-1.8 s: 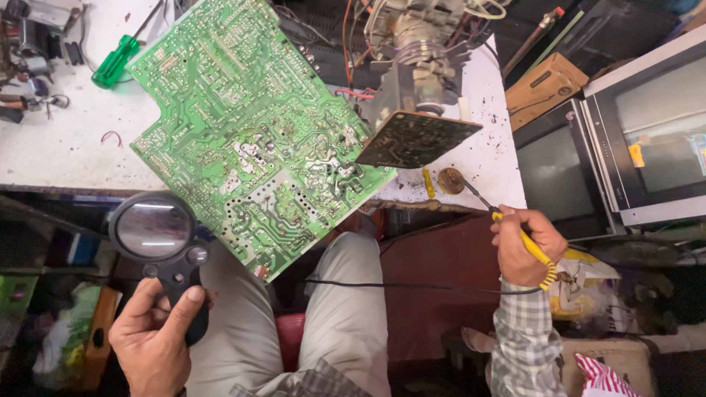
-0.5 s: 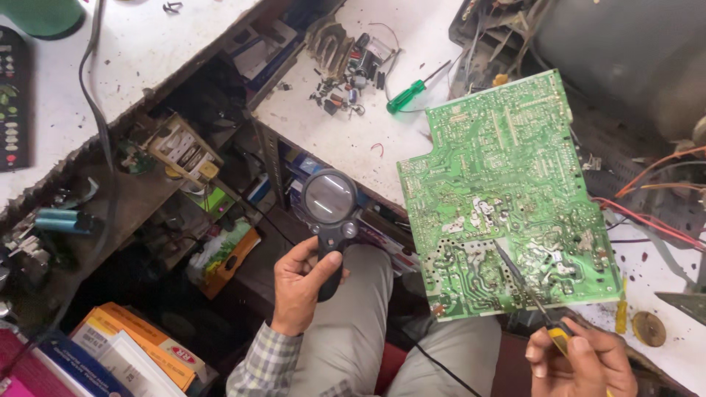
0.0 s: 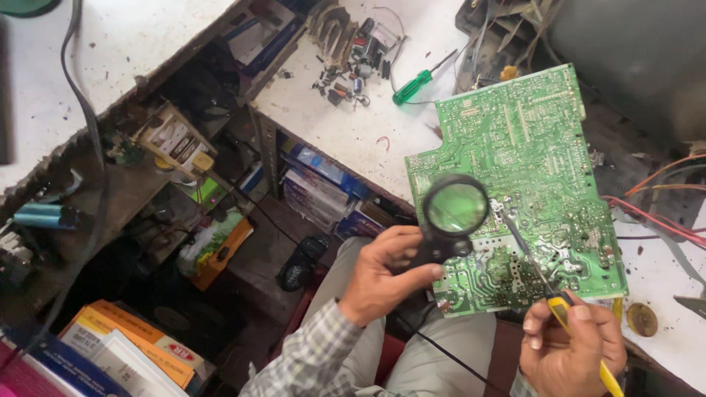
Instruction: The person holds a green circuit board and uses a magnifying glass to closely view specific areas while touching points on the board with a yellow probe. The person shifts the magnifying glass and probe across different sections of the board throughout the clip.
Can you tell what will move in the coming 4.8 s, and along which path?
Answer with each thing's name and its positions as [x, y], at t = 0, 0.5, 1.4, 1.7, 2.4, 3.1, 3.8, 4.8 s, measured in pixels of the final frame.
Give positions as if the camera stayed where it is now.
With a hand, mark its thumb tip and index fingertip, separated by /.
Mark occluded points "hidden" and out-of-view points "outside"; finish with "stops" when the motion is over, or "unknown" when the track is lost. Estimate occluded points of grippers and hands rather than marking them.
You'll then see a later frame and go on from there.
black magnifying glass: [448, 232] [461, 235] stops
yellow soldering iron (probe): [559, 308] [526, 282] [516, 273] [514, 271] [513, 271] [513, 271] [517, 275] [511, 273]
left hand: [435, 274]/[434, 243] [449, 277]/[447, 247] stops
right hand: [583, 314]/[569, 313] [546, 281]/[536, 276] [535, 273]/[524, 273] [534, 273]/[523, 274] [533, 272]/[521, 272] [533, 273]/[522, 274] [536, 275]/[524, 276] [530, 272]/[521, 275]

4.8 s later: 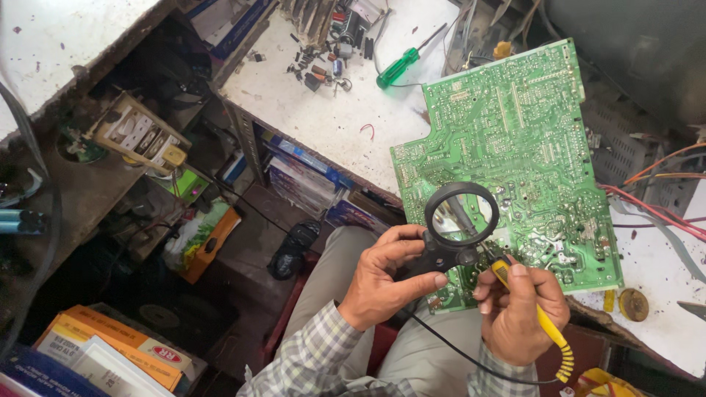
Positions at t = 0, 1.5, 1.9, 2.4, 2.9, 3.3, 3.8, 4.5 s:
right hand: [522, 270]/[512, 273] [506, 277]/[505, 268] stops

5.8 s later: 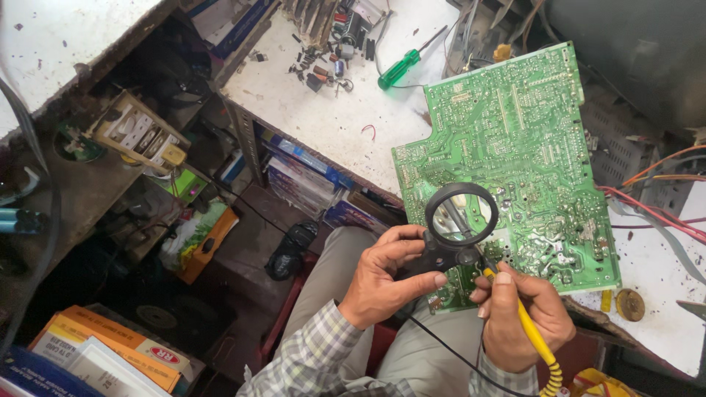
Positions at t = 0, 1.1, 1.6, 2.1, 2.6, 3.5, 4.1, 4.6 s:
right hand: [506, 276]/[503, 269] [497, 271]/[497, 264] [499, 272]/[499, 266] [502, 272]/[502, 265] [506, 276]/[504, 271] [506, 274]/[504, 268] [523, 274]/[514, 271] [507, 271]/[503, 266]

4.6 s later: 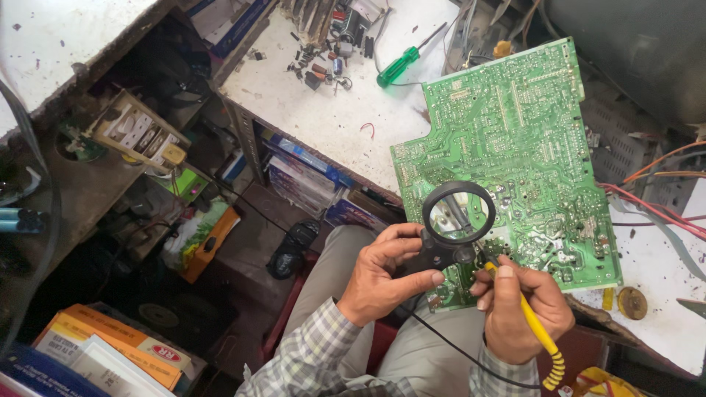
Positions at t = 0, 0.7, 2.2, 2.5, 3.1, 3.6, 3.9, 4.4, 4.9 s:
black magnifying glass: [450, 235] [450, 236] [450, 236] [451, 238] [434, 239] [451, 241] [449, 237] stops
yellow soldering iron (probe): [494, 271] [491, 273] [494, 278] [532, 307] outside outside [524, 301] [492, 276] [490, 274]
right hand: [507, 269]/[503, 264] [504, 271]/[501, 265] [508, 274]/[506, 270] [555, 308]/[548, 302] outside outside [540, 301]/[537, 294] [503, 273]/[504, 266] [502, 271]/[502, 263]

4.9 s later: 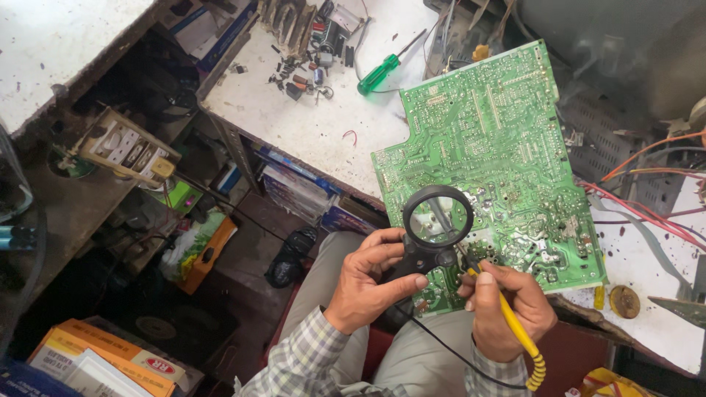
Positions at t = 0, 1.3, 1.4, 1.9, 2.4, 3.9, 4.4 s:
right hand: [489, 275]/[488, 267] [474, 279]/[481, 262] [473, 278]/[481, 262] [469, 274]/[474, 256] [470, 272]/[475, 253] [466, 274]/[471, 255] [473, 274]/[478, 257]

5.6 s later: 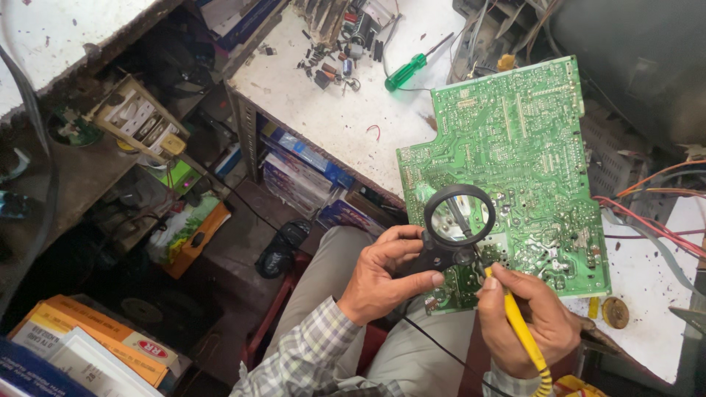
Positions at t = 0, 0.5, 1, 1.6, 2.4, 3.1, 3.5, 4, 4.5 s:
yellow soldering iron (probe): [493, 278] [506, 277] [487, 277] [481, 276] [477, 279] [476, 279] [476, 280] [488, 280] [487, 276]
right hand: [492, 279]/[500, 266] [523, 274]/[516, 270] [488, 283]/[496, 266] [477, 278]/[487, 259] [471, 280]/[481, 261] [468, 281]/[480, 262] [469, 282]/[480, 263] [488, 280]/[499, 266] [486, 275]/[496, 262]

